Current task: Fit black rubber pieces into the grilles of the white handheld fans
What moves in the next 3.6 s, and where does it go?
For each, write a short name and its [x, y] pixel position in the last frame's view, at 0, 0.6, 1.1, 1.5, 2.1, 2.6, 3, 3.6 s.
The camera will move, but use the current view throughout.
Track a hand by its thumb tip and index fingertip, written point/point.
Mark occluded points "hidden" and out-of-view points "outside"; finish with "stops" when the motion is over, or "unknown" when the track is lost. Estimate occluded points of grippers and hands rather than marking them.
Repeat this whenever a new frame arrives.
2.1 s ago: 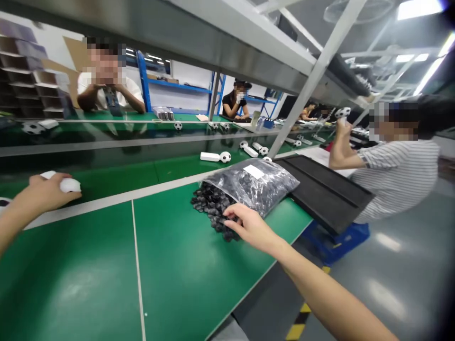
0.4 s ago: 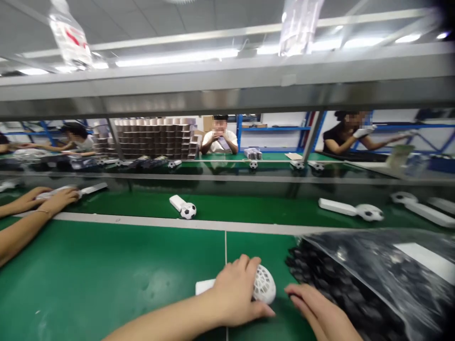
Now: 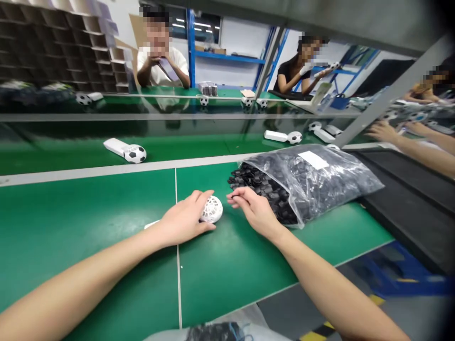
white soccer-ball handheld fan: [203, 212] [205, 210] [207, 210] [191, 206] [192, 203] [191, 203] [193, 203] [196, 198]
black rubber piece: [232, 197] [220, 204] [209, 210] [199, 215] [196, 214] hidden hidden hidden
black rubber piece: hidden hidden hidden [235, 185] [217, 213] [209, 215] [204, 217] [197, 219]
left hand: [213, 225]/[214, 193] [217, 225]/[214, 192] [216, 222]/[217, 199] [192, 211]/[211, 192] [195, 215]/[213, 191] [217, 226]/[211, 194] [212, 225]/[210, 201] [206, 229]/[213, 199]
right hand: [236, 196]/[231, 197] [214, 223]/[215, 224] [213, 221]/[214, 200] [235, 189]/[234, 188] [219, 216]/[215, 216] [211, 218]/[214, 215] [210, 218]/[212, 198] [229, 188]/[227, 188]

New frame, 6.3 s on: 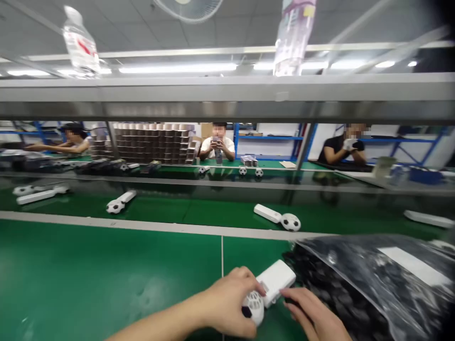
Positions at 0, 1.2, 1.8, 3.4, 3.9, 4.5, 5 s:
white soccer-ball handheld fan: [266, 289] [273, 299] [274, 299] [269, 296] [271, 296] stops
left hand: outside/[268, 299] [255, 326]/[269, 304] [264, 327]/[269, 303] [246, 322]/[265, 299] unknown

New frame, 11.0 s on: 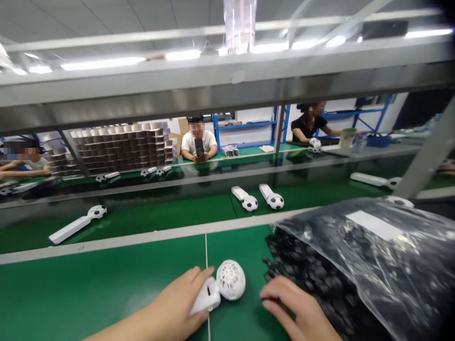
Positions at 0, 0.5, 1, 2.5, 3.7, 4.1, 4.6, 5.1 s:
white soccer-ball handheld fan: [217, 289] [234, 286] [237, 291] [228, 274] stops
black rubber piece: [264, 299] [262, 301] hidden [230, 289] [232, 292] [233, 292] [233, 292] hidden
black rubber piece: hidden hidden hidden [269, 275] [264, 285] [265, 288] [266, 292] [252, 296]
left hand: [202, 311]/[214, 271] [254, 304]/[249, 258] [259, 313]/[247, 263] [221, 282]/[245, 265] [234, 299]/[248, 263] [240, 304]/[249, 265] [240, 304]/[249, 266] [256, 308]/[249, 268]
right hand: [268, 299]/[262, 302] [266, 301]/[262, 301] [256, 311]/[257, 292] [270, 281]/[269, 273] [268, 289]/[260, 279] [266, 296]/[265, 287] [266, 296]/[264, 293] [256, 302]/[256, 303]

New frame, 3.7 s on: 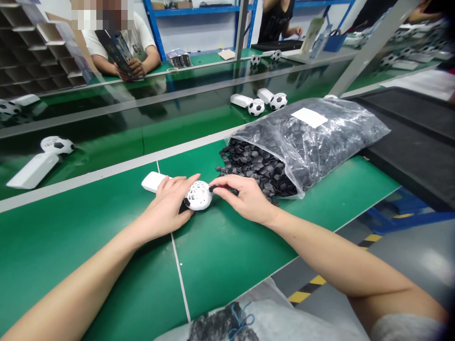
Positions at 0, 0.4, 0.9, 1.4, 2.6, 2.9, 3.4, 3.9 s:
white soccer-ball handheld fan: [183, 191] [183, 191] [183, 191] [182, 189] [181, 192] [183, 191] [190, 193] [196, 192]
black rubber piece: [212, 189] [213, 190] [213, 193] [202, 199] [183, 207] [195, 209] [188, 212] hidden
left hand: [188, 206]/[200, 177] [195, 207]/[201, 179] [195, 207]/[201, 179] [207, 205]/[201, 180] [203, 210]/[202, 187] [207, 215]/[204, 185] [207, 229]/[210, 187] [209, 226]/[208, 187]
right hand: [216, 190]/[208, 185] [214, 196]/[213, 190] [213, 195]/[212, 194] [205, 202]/[205, 203] [222, 171]/[217, 169] [220, 180]/[218, 178] [222, 186]/[220, 179] [219, 190]/[218, 185]

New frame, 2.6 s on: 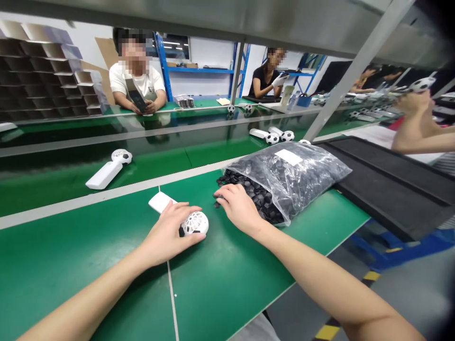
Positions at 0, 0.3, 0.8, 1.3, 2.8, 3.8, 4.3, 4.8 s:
white soccer-ball handheld fan: [181, 216] [183, 215] [190, 217] [195, 217] [192, 213] [193, 215] [186, 206] [186, 210]
black rubber piece: [182, 231] [193, 235] [187, 237] hidden hidden hidden hidden hidden
black rubber piece: hidden hidden [218, 207] [213, 207] [181, 234] hidden hidden hidden
black rubber piece: hidden hidden hidden hidden hidden hidden [218, 206] [208, 214]
left hand: [201, 235]/[200, 212] [205, 241]/[202, 210] [205, 253]/[208, 212] [206, 251]/[206, 212] [188, 240]/[198, 209] [179, 237]/[191, 214] [173, 227]/[180, 208] [171, 232]/[182, 209]
right hand: [219, 198]/[215, 196] [217, 207]/[214, 205] [219, 212]/[217, 206] [216, 216]/[215, 211] [218, 204]/[220, 200] [223, 203]/[215, 200] [223, 207]/[221, 207] [210, 215]/[206, 215]

